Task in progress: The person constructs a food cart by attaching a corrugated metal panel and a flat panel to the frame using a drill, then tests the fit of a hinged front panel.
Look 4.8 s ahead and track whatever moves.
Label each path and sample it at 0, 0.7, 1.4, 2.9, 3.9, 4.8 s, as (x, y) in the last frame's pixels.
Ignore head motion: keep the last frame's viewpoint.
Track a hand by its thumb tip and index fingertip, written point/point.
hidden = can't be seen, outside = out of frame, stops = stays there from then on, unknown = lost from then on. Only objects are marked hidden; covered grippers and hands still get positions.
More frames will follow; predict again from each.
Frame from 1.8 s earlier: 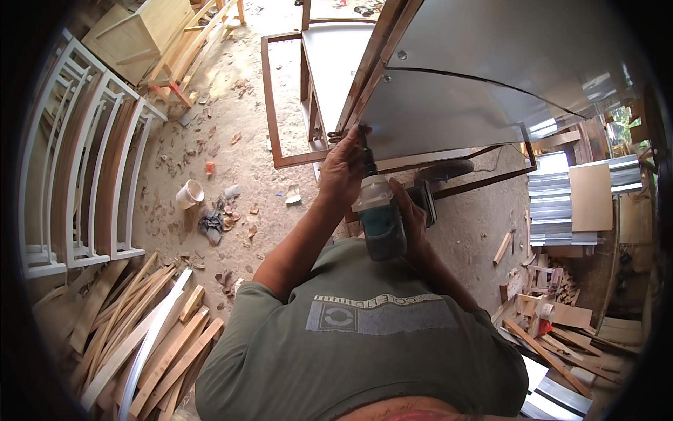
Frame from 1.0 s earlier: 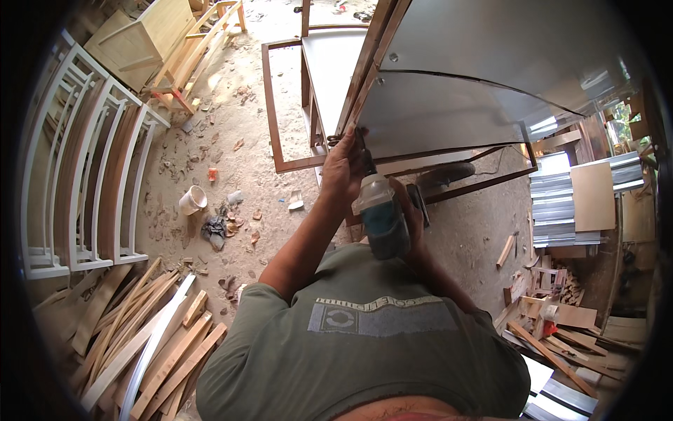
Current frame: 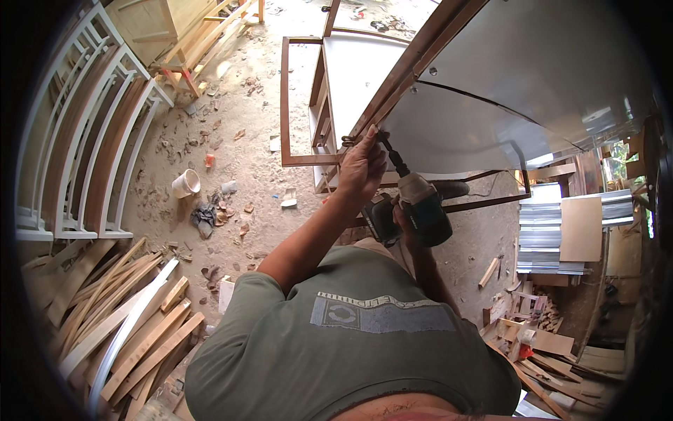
teal cordless drill: (422, 206) (400, 215) (406, 215) (430, 227) (418, 228) (427, 229)
left hand: (370, 131)/(386, 134) (370, 134)/(386, 138) (370, 131)/(388, 137) (372, 150)/(373, 145) (380, 155)/(380, 151) (384, 160)/(385, 156)
right hand: (394, 209)/(395, 202) (390, 219)/(412, 188) (400, 211)/(415, 182) (410, 229)/(433, 192) (401, 228)/(427, 197) (419, 223)/(434, 190)

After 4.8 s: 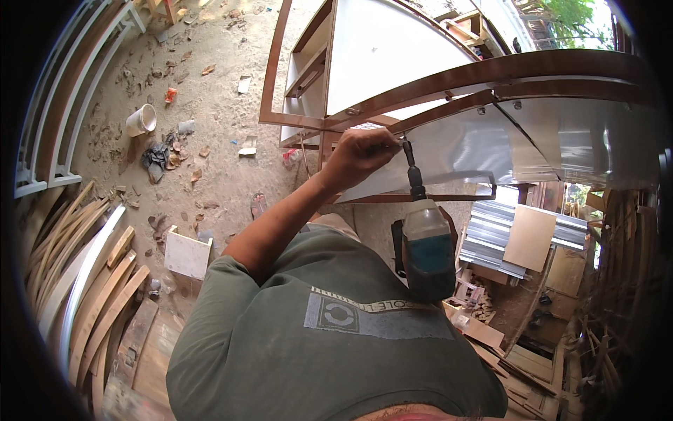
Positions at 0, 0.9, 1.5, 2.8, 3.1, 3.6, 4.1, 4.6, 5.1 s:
teal cordless drill: (428, 244) (428, 242) (428, 252) (466, 232) (464, 239) (460, 244) (451, 241) (450, 245) (456, 260)
flat gray metal sheet: (463, 151) (463, 151) (463, 151) (463, 151) (463, 151) (463, 151) (463, 151) (463, 151) (481, 157)
small metal screw: (402, 140) (383, 134) hidden hidden hidden hidden hidden hidden hidden
left hand: (395, 152)/(397, 148) (384, 137)/(383, 139) (398, 128)/(401, 132) (451, 100)/(464, 101) (449, 101)/(465, 99) (452, 96)/(460, 86) (440, 79)/(455, 80) (457, 91)/(462, 98) (450, 108)/(453, 116)
right hand: (420, 234)/(445, 204) (422, 234)/(436, 203) (411, 250)/(447, 221) (443, 240)/(500, 195) (441, 246)/(500, 201) (434, 256)/(502, 204) (424, 245)/(498, 206) (419, 259)/(494, 206) (436, 275)/(484, 221)

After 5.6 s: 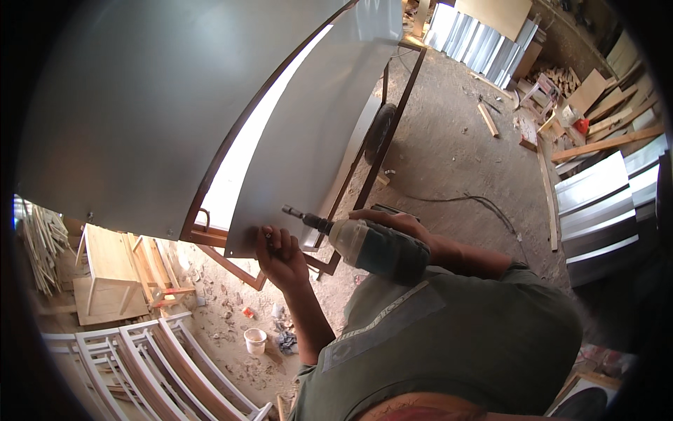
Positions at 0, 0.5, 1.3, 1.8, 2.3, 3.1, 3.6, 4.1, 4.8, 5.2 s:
teal cordless drill: (376, 247) (455, 147) (489, 75) (477, 31) outside outside outside outside outside outside
flat gray metal sheet: (307, 137) (411, 68) (432, 15) outside outside outside outside outside outside outside
left hand: (257, 234)/(268, 234) (295, 203)/(304, 204) (378, 85)/(383, 86) (395, 30)/(396, 36) (390, 11)/(382, 12) (395, 1)/(391, 4) outside/(392, 3) outside/(391, 2) outside outside
right hand: (377, 270)/(351, 211) (453, 163)/(439, 119) (482, 81)/(479, 61) (466, 33)/(468, 20) outside outside outside outside outside outside

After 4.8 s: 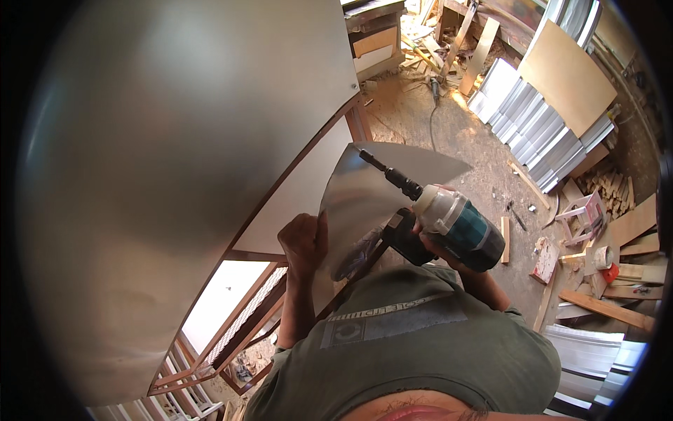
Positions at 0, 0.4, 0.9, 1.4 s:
teal cordless drill: (452, 223) (466, 258) (541, 273) (616, 216)
flat gray metal sheet: (363, 198) (344, 208) (433, 265) (476, 81)
small metal screw: (357, 149) (361, 161) (459, 141) (592, 119)
left hand: (324, 215)/(314, 235) (312, 232)/(303, 253) (286, 244)/(281, 275) unknown
right hand: (420, 239)/(433, 194) (426, 270)/(451, 214) (512, 290)/(531, 216) (607, 225)/(594, 210)

